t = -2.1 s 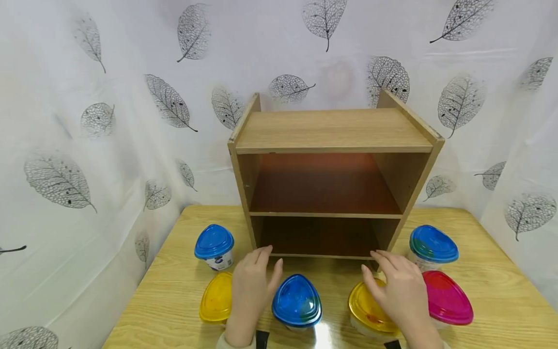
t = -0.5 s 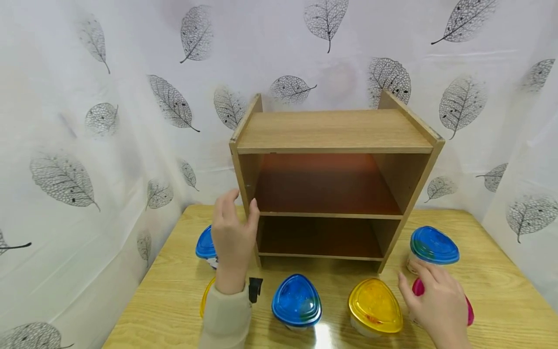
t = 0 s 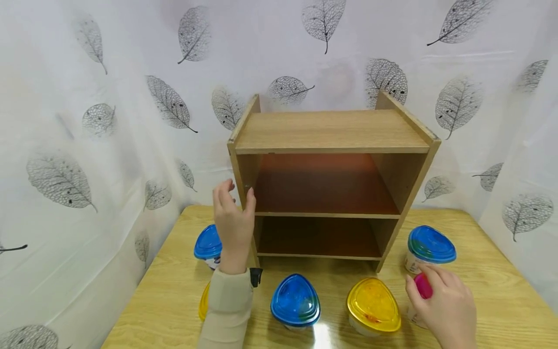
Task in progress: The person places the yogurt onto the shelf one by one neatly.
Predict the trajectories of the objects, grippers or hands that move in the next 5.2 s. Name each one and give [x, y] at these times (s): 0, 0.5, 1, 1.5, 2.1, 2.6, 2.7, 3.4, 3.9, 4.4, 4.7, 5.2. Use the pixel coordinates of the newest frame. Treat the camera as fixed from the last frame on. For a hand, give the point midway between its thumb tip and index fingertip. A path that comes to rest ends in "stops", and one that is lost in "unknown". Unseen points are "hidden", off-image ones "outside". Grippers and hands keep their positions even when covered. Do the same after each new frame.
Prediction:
left hand: [241, 186] [244, 190] [246, 195] [248, 199] stops
right hand: [414, 273] [421, 276] [426, 278] [432, 278] [427, 282] [430, 287] [429, 287] [432, 289] stops

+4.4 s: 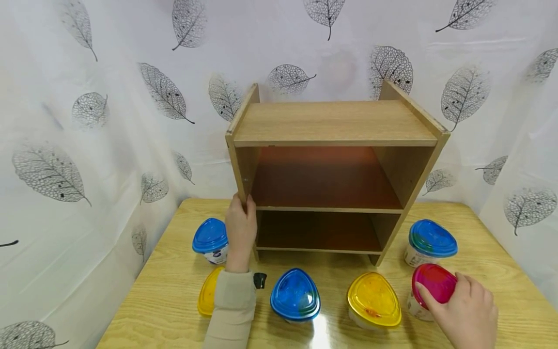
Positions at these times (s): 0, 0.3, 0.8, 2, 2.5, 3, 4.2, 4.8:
right hand: [439, 285] [438, 286] [437, 284] [440, 283] [439, 285] [440, 284] [452, 287] [455, 285]

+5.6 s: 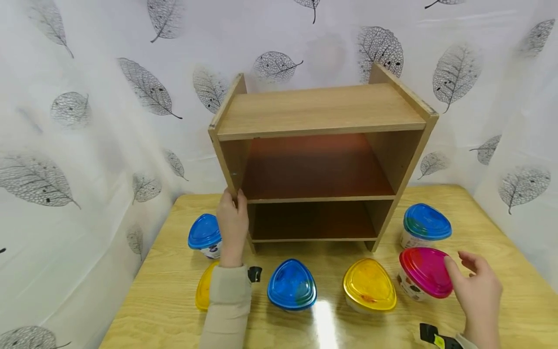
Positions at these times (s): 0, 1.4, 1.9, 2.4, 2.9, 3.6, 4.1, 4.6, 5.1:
right hand: [456, 255] [454, 262] [453, 259] [461, 265] [452, 268] [455, 264] [466, 268] [458, 271] [454, 259]

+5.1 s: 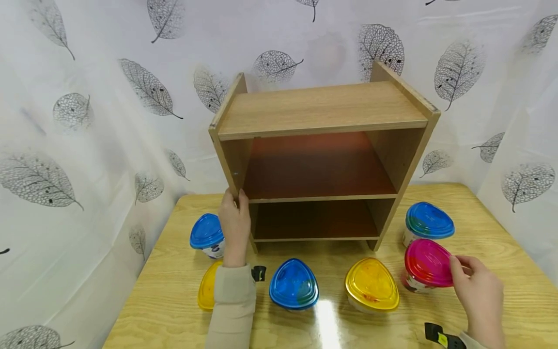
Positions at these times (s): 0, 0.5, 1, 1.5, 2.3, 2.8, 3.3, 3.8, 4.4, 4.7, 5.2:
yogurt cup with pink lid: [429, 266] [430, 266] [430, 266] [425, 265] [424, 264] [423, 264] [419, 263] [419, 263] [418, 261] stops
right hand: [456, 258] [460, 266] [458, 266] [454, 259] [451, 264] [450, 263] [448, 260] [446, 263] [446, 259] [446, 257] [446, 262]

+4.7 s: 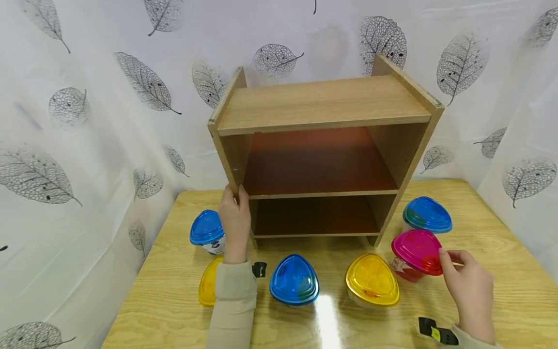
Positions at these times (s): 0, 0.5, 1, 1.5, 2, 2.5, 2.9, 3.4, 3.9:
right hand: [446, 254] [446, 258] [448, 257] [450, 255] [445, 255] [449, 254] [445, 254] [436, 257] [422, 260]

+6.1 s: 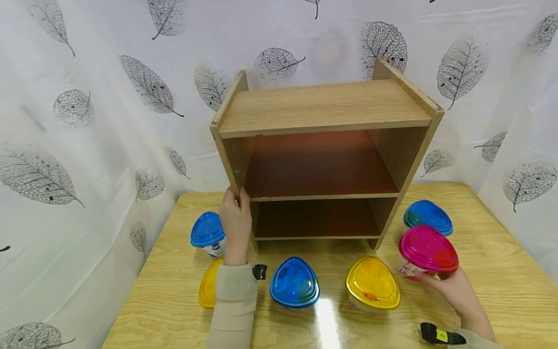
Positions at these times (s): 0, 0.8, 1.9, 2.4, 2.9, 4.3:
yogurt cup with pink lid: [426, 253] [433, 247] [428, 237] [429, 234] [428, 229] [423, 211]
right hand: [423, 257] [430, 252] [423, 244] [423, 241] [424, 236] [416, 216]

